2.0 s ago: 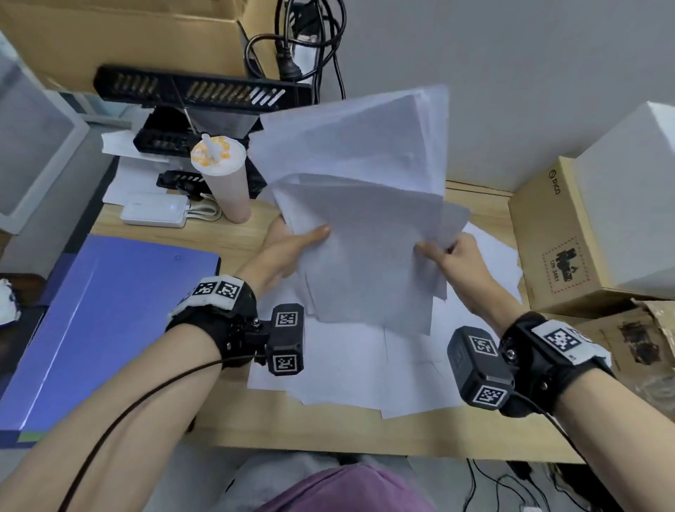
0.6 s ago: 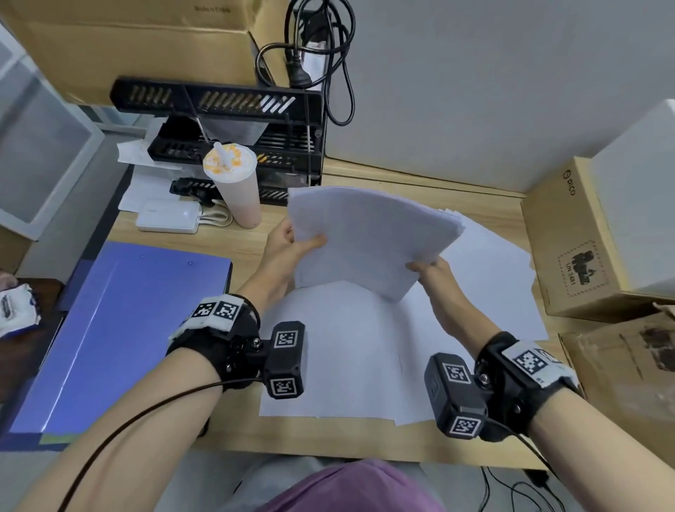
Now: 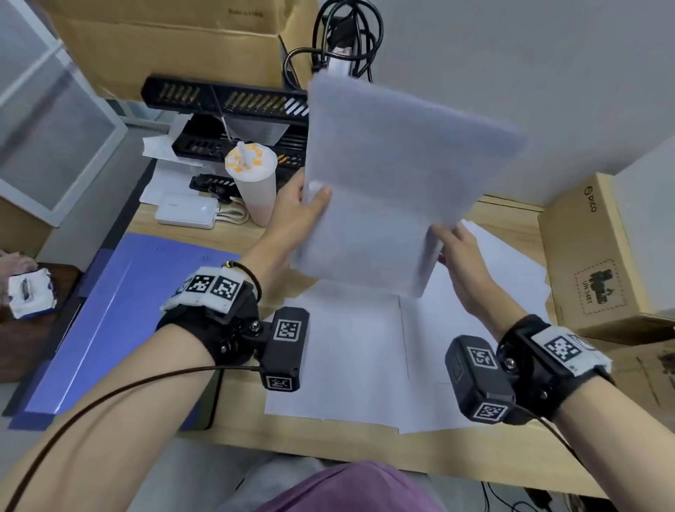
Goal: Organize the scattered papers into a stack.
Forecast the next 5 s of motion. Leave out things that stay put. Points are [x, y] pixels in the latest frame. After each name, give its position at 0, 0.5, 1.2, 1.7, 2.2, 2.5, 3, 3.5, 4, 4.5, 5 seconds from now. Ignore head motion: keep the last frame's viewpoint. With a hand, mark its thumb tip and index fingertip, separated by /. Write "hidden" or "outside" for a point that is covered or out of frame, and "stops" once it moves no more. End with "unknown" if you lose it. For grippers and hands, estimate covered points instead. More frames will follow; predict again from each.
stack of white paper sheets: [390, 185] [399, 332] [398, 354] [404, 348] [371, 289] [371, 328] [376, 333] [380, 329] [350, 313] [366, 291] [386, 197]
left hand: [329, 186]/[329, 169] [326, 341]/[308, 294] [326, 337]/[314, 304] [379, 298]/[372, 295] [317, 275]/[305, 259] [321, 338]/[317, 319] [318, 305]/[316, 290] [342, 309]/[340, 297] [299, 301]/[295, 302] [334, 293]/[302, 275] [344, 231]/[342, 216]
right hand: [431, 229]/[423, 218] [450, 346]/[442, 342] [446, 372]/[435, 361] [437, 361]/[424, 349] [420, 350]/[408, 338] [428, 353]/[421, 348] [436, 345]/[427, 342] [428, 334]/[419, 334] [407, 314]/[402, 320] [402, 301]/[397, 299] [420, 239]/[427, 227]

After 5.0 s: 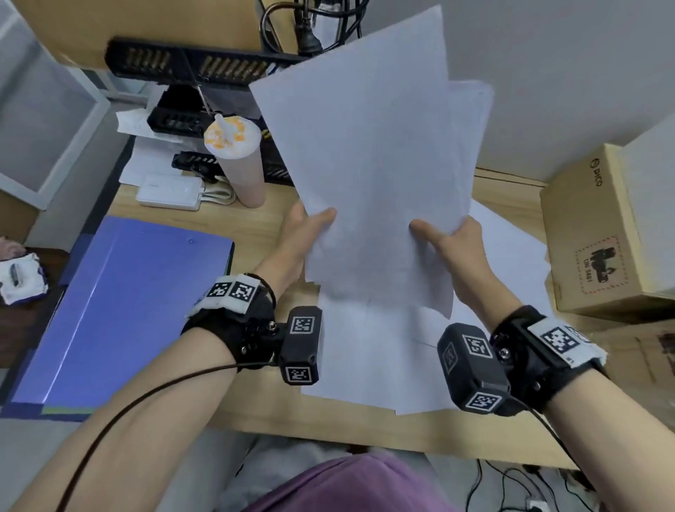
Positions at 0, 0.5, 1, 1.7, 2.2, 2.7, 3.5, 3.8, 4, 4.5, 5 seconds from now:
stack of white paper sheets: [378, 174] [379, 232] [384, 233] [376, 223] [406, 190] [377, 228] [359, 306] [345, 288] [355, 259] [375, 265] [390, 238]
left hand: [334, 212]/[331, 196] [338, 237]/[329, 224] [347, 248]/[337, 223] [324, 249]/[329, 226] [337, 230]/[346, 213] [343, 229]/[339, 214] [321, 275]/[324, 260] [292, 263]/[293, 249] [309, 247]/[301, 237] [309, 274]/[307, 250] [308, 248]/[312, 224]
right hand: [414, 219]/[422, 206] [415, 256]/[414, 239] [420, 270]/[412, 248] [420, 257]/[421, 244] [424, 240]/[422, 221] [422, 237]/[410, 243] [404, 286]/[408, 298] [420, 283]/[416, 276] [421, 279]/[416, 274] [433, 291]/[429, 273] [451, 276]/[449, 258]

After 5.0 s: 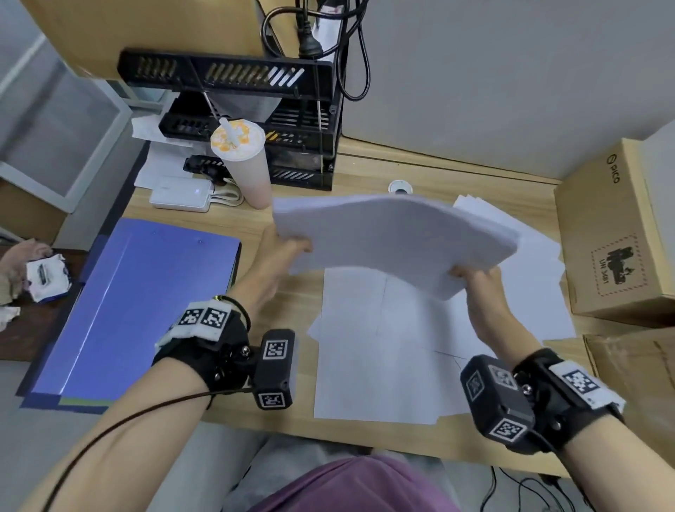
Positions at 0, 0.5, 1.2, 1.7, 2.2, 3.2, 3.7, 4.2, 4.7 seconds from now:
stack of white paper sheets: [392, 238] [402, 210] [393, 258] [382, 330] [267, 284] [233, 276] stops
loose bunch of white paper sheets: [432, 322] [432, 322] [432, 322] [432, 322] [432, 322] [432, 322] [565, 247] [590, 232] [526, 235]
left hand: [308, 247]/[312, 223] [325, 209]/[321, 197] [376, 288]/[369, 268] [347, 326]/[349, 309] [213, 281]/[228, 263] [335, 296]/[317, 276] [371, 300]/[355, 289] [378, 288]/[364, 272] [399, 252]/[397, 239]
right hand: [453, 276]/[451, 257] [457, 253]/[449, 250] [471, 286]/[453, 281] [427, 329]/[419, 325] [312, 294]/[299, 287] [437, 337]/[428, 321] [448, 301]/[440, 298] [450, 312]/[438, 307] [444, 306]/[451, 298]

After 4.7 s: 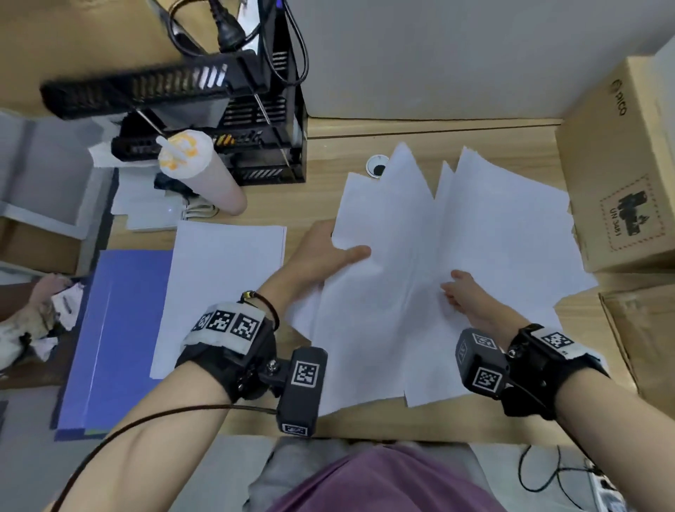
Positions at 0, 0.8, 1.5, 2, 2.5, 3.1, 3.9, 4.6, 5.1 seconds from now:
loose bunch of white paper sheets: [417, 280] [333, 190] [380, 141] [422, 158] [416, 163] [420, 244] [434, 287] [440, 290] [443, 269]
left hand: [370, 247]/[368, 233] [202, 235]/[195, 222] [259, 208]/[253, 197] [373, 233]/[360, 202] [411, 197]/[394, 166] [436, 233]/[432, 217] [436, 292]/[421, 277] [435, 265]/[431, 266] [407, 265]/[415, 255]
right hand: [441, 286]/[450, 274] [304, 281]/[307, 245] [375, 277]/[368, 253] [443, 251]/[440, 230] [492, 202]/[492, 184] [507, 237]/[502, 234] [526, 280]/[517, 274] [533, 282]/[530, 282] [545, 261]/[542, 256]

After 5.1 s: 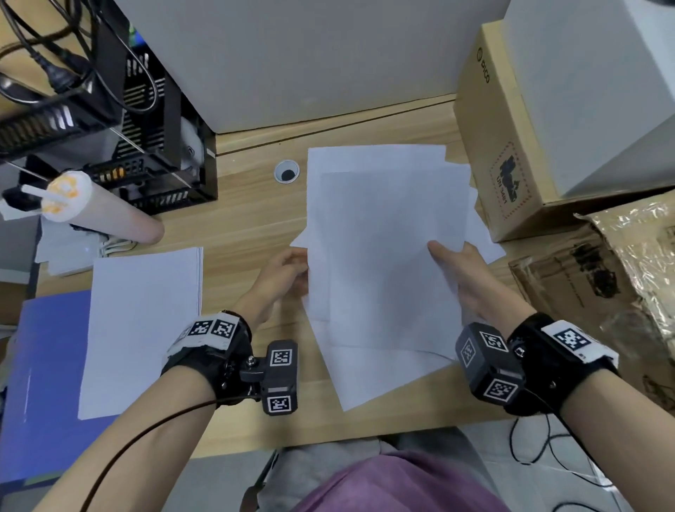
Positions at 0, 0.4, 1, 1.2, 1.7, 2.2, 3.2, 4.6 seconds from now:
loose bunch of white paper sheets: [390, 259] [406, 262] [411, 274] [387, 264] [312, 225] [352, 294] [367, 295] [353, 251]
left hand: [305, 268]/[314, 257] [347, 270]/[318, 244] [351, 247]/[342, 233] [327, 210]/[325, 206] [173, 141]/[171, 127] [287, 323]/[282, 312] [325, 299]/[298, 268] [256, 262]/[256, 245]
right hand: [431, 242]/[432, 237] [447, 236]/[448, 219] [463, 268]/[460, 257] [447, 265]/[449, 254] [398, 284]/[397, 275] [419, 275]/[416, 275] [424, 284]/[417, 289] [427, 270]/[425, 261]

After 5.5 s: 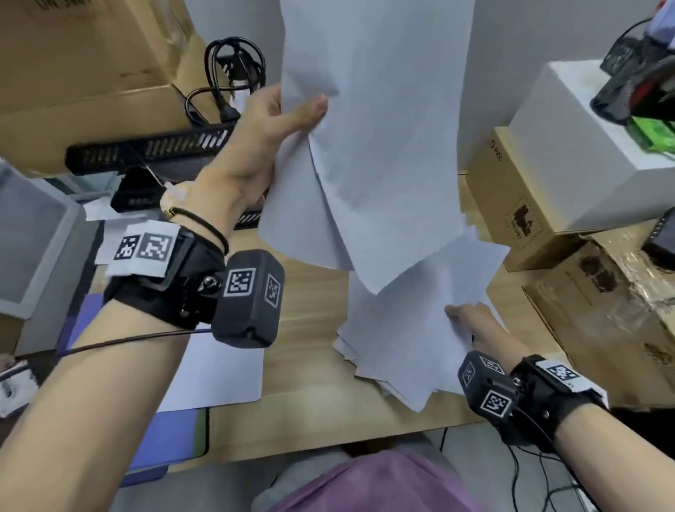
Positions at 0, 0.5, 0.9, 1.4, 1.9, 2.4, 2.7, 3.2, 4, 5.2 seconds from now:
loose bunch of white paper sheets: [401, 253] [392, 339] [386, 343] [371, 330] [371, 332] [369, 327] [374, 338] [378, 343] [376, 335] [401, 333]
left hand: [327, 108]/[335, 101] [325, 302]/[327, 301] [332, 327]/[331, 308] [284, 316]/[291, 307] [298, 278]/[295, 284] [310, 236]/[314, 238] [339, 267]/[330, 271] [349, 317]/[347, 287] [338, 278]/[322, 283] [341, 305]/[320, 291]
right hand: [447, 306]/[469, 307] [444, 331]/[446, 337] [432, 322]/[426, 328] [434, 330]/[424, 343] [435, 334]/[429, 339] [439, 331]/[433, 338] [432, 328]/[425, 335] [427, 325]/[420, 332] [432, 324]/[427, 339] [428, 342]/[436, 352]

